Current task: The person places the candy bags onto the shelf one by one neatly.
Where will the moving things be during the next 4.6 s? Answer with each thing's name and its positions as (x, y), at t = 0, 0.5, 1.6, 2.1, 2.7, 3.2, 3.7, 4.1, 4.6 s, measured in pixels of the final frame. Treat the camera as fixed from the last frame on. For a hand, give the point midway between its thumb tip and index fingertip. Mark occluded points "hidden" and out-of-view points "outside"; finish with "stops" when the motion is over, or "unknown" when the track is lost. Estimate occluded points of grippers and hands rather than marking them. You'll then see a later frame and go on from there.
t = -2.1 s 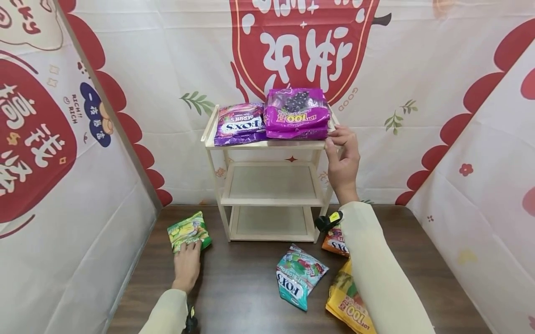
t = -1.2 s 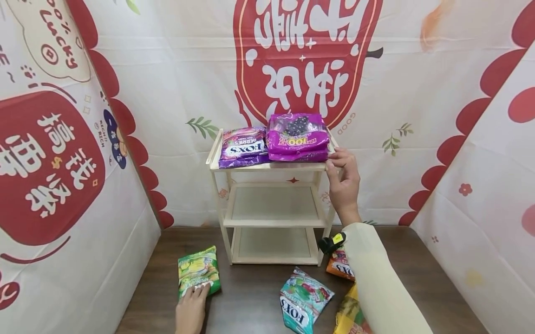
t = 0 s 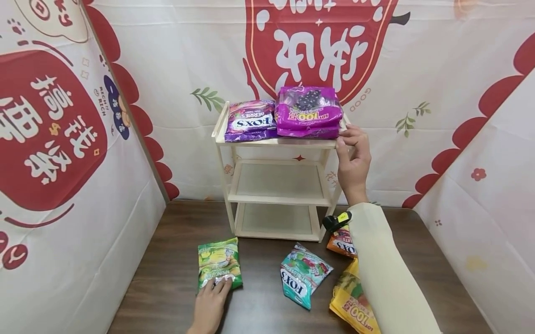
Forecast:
green Fox's candy bag: (219, 264) (230, 271) (235, 274) (235, 274) (235, 273) (235, 273) (237, 274) (241, 276) (244, 267)
left hand: (235, 286) (245, 293) (230, 273) (232, 271) (231, 272) (230, 272) (231, 272) (236, 272) (238, 264)

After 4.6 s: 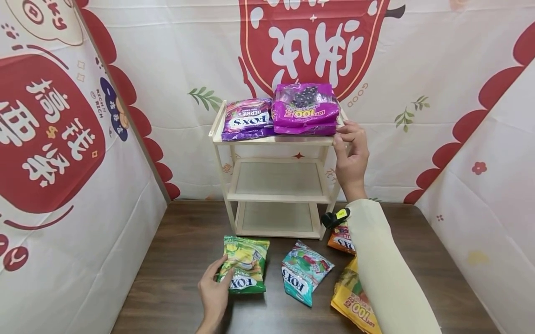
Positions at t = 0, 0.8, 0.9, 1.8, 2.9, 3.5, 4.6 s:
green Fox's candy bag: (245, 264) (248, 223) (250, 220) (263, 193) (266, 185) (265, 184) (255, 180)
left hand: (239, 262) (238, 224) (240, 220) (258, 188) (261, 182) (292, 196) (279, 193)

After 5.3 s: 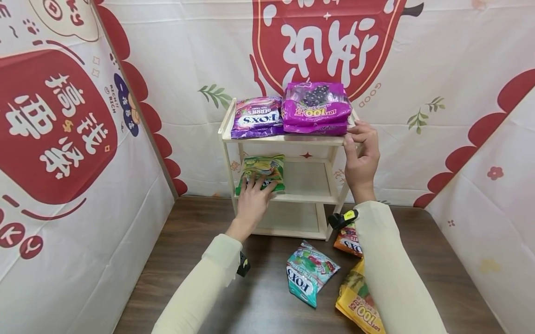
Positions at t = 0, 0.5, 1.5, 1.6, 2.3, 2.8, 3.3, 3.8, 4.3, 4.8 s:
teal Fox's mint candy bag: (310, 273) (310, 273) (310, 273) (310, 273) (310, 273) (310, 273) (312, 272) (312, 273) (310, 273) (296, 274)
left hand: (285, 187) (285, 186) (287, 192) (290, 198) (304, 246) (306, 267) (308, 270) (304, 266) (301, 265) (290, 272)

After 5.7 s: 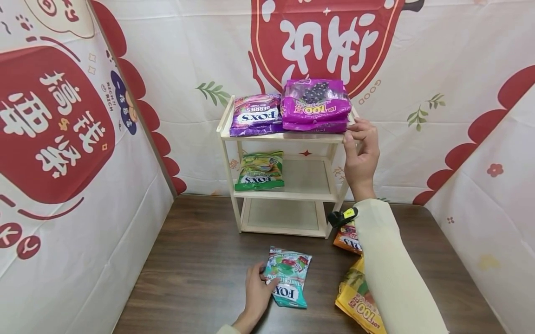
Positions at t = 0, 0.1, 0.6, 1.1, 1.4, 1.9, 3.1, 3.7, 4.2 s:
teal Fox's mint candy bag: (288, 276) (287, 277) (287, 277) (288, 277) (287, 276) (291, 278) (302, 255) (304, 227) (309, 208)
left hand: (280, 270) (282, 270) (285, 270) (284, 270) (284, 269) (286, 271) (295, 250) (296, 223) (302, 202)

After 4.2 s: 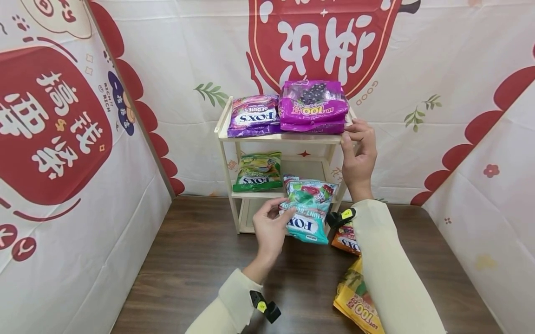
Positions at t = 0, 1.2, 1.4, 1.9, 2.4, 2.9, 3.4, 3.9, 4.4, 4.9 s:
teal Fox's mint candy bag: (307, 209) (309, 189) (309, 186) (309, 187) (309, 187) (307, 184) (307, 181) (306, 181) stops
left hand: (300, 203) (307, 177) (308, 176) (317, 185) (320, 197) (318, 193) (316, 188) (319, 187) (321, 187) (324, 192)

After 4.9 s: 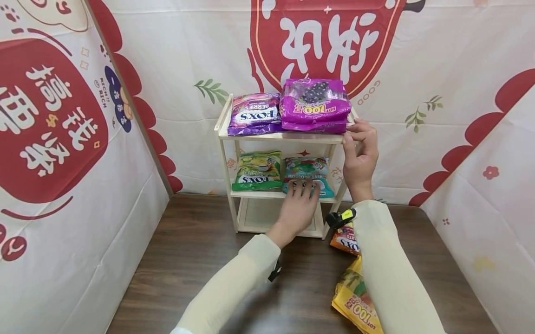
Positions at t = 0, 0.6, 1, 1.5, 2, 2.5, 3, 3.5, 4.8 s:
left hand: (324, 192) (326, 195) (329, 196) (330, 196) (333, 211) (340, 249) (340, 268) (283, 217) (255, 126)
right hand: (357, 136) (357, 135) (357, 136) (357, 135) (357, 136) (358, 136) (358, 136) (359, 133) (418, 275)

